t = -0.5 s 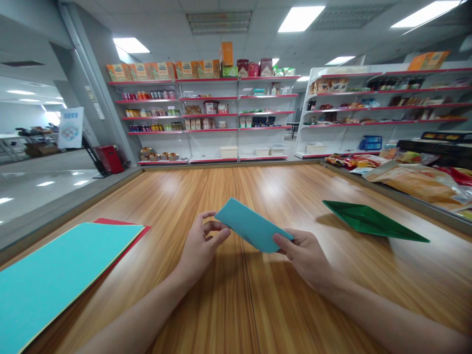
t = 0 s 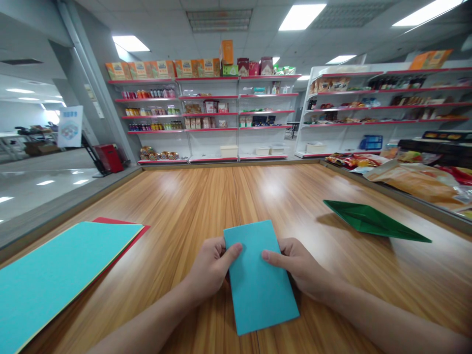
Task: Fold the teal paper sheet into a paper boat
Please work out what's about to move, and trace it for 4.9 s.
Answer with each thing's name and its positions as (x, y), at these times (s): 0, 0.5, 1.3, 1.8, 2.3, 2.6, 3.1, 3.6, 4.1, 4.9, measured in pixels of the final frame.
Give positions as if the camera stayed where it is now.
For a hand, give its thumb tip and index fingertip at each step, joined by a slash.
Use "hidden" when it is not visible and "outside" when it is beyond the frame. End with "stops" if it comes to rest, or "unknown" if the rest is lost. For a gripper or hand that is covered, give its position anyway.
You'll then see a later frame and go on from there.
folded teal paper sheet: (259, 273) (263, 291) (253, 287) (253, 288) (254, 289) (252, 286) (251, 283) (250, 282) (238, 259) (251, 261)
left hand: (246, 244)/(234, 263) (249, 253)/(243, 270) (241, 235)/(232, 257) (240, 236)/(232, 258) (241, 236)/(232, 258) (238, 234)/(227, 257) (235, 233)/(227, 256) (233, 232)/(225, 255) (221, 221)/(223, 242) (255, 254)/(257, 243)
right hand: (264, 253)/(257, 263) (265, 250)/(265, 267) (278, 232)/(285, 267) (277, 232)/(282, 267) (277, 231)/(285, 267) (273, 234)/(279, 252) (274, 235)/(276, 244) (272, 236)/(275, 244) (259, 270)/(271, 289) (270, 255)/(272, 220)

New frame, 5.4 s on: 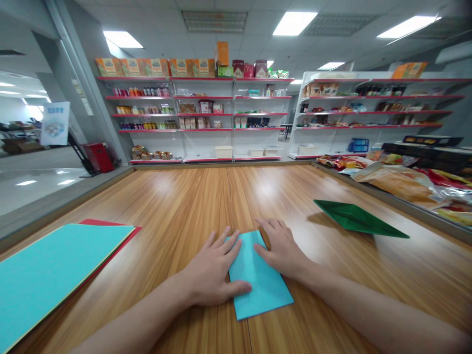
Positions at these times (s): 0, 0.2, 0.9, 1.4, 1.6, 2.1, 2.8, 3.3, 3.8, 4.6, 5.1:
folded teal paper sheet: (254, 272) (253, 269) (256, 268) (254, 275) (255, 272) (257, 250) (257, 269) (259, 280) (257, 282) (254, 292) (256, 293)
left hand: (249, 292)/(246, 240) (249, 322)/(244, 237) (246, 284)/(240, 241) (245, 320)/(240, 258) (241, 325)/(242, 258) (242, 266)/(230, 290) (230, 272)/(228, 279) (234, 298)/(241, 267) (234, 305)/(240, 270) (235, 343)/(241, 266) (242, 319)/(242, 278)
right hand: (257, 243)/(254, 222) (255, 241)/(250, 228) (259, 241)/(256, 231) (259, 248)/(254, 230) (256, 250)/(253, 223) (263, 224)/(267, 221) (257, 240)/(258, 236) (258, 251)/(261, 259) (261, 248)/(262, 255) (257, 266)/(235, 248) (260, 268)/(237, 252)

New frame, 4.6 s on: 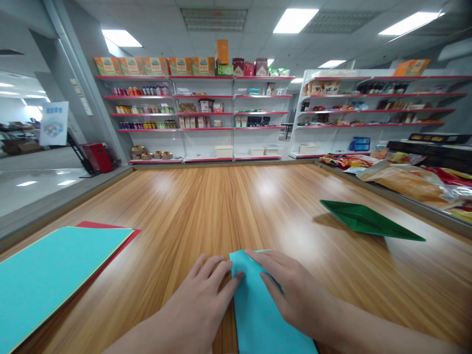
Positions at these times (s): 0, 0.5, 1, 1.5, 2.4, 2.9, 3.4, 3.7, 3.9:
folded teal paper sheet: (264, 306) (266, 307) (259, 298) (257, 302) (254, 300) (265, 301) (262, 303) stops
left hand: outside/(247, 275) (251, 340)/(249, 289) (235, 257)/(243, 261) (225, 250)/(235, 270) (229, 255)/(232, 249) (241, 298)/(241, 257) (244, 298)/(226, 246) (247, 303)/(242, 268) (244, 302)/(240, 265)
right hand: (266, 276)/(242, 255) (270, 279)/(244, 260) (268, 275)/(250, 250) (276, 296)/(237, 280) (277, 291)/(238, 271) (270, 274)/(243, 253) (276, 289)/(239, 265) stops

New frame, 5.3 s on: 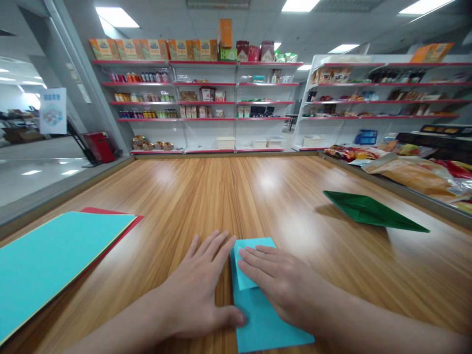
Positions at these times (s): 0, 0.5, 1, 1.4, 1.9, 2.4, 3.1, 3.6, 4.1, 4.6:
folded teal paper sheet: (263, 294) (262, 295) (260, 294) (258, 292) (252, 291) (253, 290) (254, 286) (256, 288) stops
left hand: (248, 326)/(236, 239) (248, 323)/(230, 236) (246, 319)/(229, 235) (234, 248)/(236, 249) (225, 236)/(226, 242) (225, 235)/(225, 242) (223, 235)/(226, 245) (224, 237)/(225, 246) (228, 237)/(230, 250) (227, 233)/(233, 254)
right hand: (263, 283)/(239, 267) (254, 288)/(238, 273) (256, 286)/(236, 273) (264, 268)/(245, 247) (269, 280)/(243, 257) (267, 288)/(240, 270) (259, 300)/(234, 281) (254, 306)/(232, 289) stops

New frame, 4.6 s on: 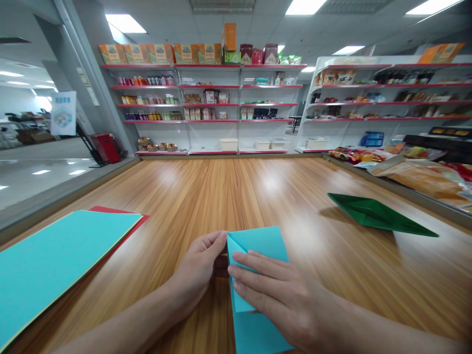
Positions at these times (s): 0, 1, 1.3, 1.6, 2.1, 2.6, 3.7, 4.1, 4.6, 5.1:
folded teal paper sheet: (261, 288) (257, 272) (259, 267) (243, 282) (242, 288) (229, 313) (242, 267) (243, 267) (241, 261) (242, 265)
left hand: (232, 233)/(238, 254) (230, 234)/(230, 222) (236, 241)/(239, 233) (225, 229)/(229, 235) (246, 255)/(252, 236) (247, 303)/(263, 277) (245, 259)/(244, 273) (245, 259)/(237, 271) (241, 251)/(238, 263) (240, 251)/(235, 267)
right hand: (258, 303)/(235, 287) (264, 254)/(251, 243) (271, 245)/(257, 238) (266, 278)/(265, 282) (278, 278)/(255, 262) (265, 305)/(255, 293) (253, 264)/(256, 271) (258, 271)/(266, 274) (263, 256)/(263, 254) (265, 256)/(265, 238)

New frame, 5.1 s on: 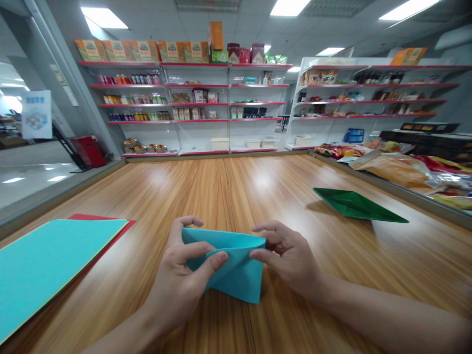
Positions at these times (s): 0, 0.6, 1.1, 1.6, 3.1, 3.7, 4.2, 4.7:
folded teal paper sheet: (227, 263) (228, 268) (229, 269) (231, 268) (236, 272) (237, 274) (240, 275) (240, 272)
left hand: (225, 249)/(221, 266) (219, 248)/(220, 264) (221, 251)/(221, 265) (217, 251)/(217, 268) (220, 254)/(222, 271) (225, 250)/(219, 276) (228, 250)/(222, 271) (226, 251)/(225, 272)
right hand: (250, 252)/(251, 234) (253, 254)/(256, 250) (257, 252)/(255, 262) (257, 258)/(260, 266) (270, 251)/(292, 273) (258, 250)/(278, 272) (259, 248)/(275, 270) (258, 245)/(268, 269)

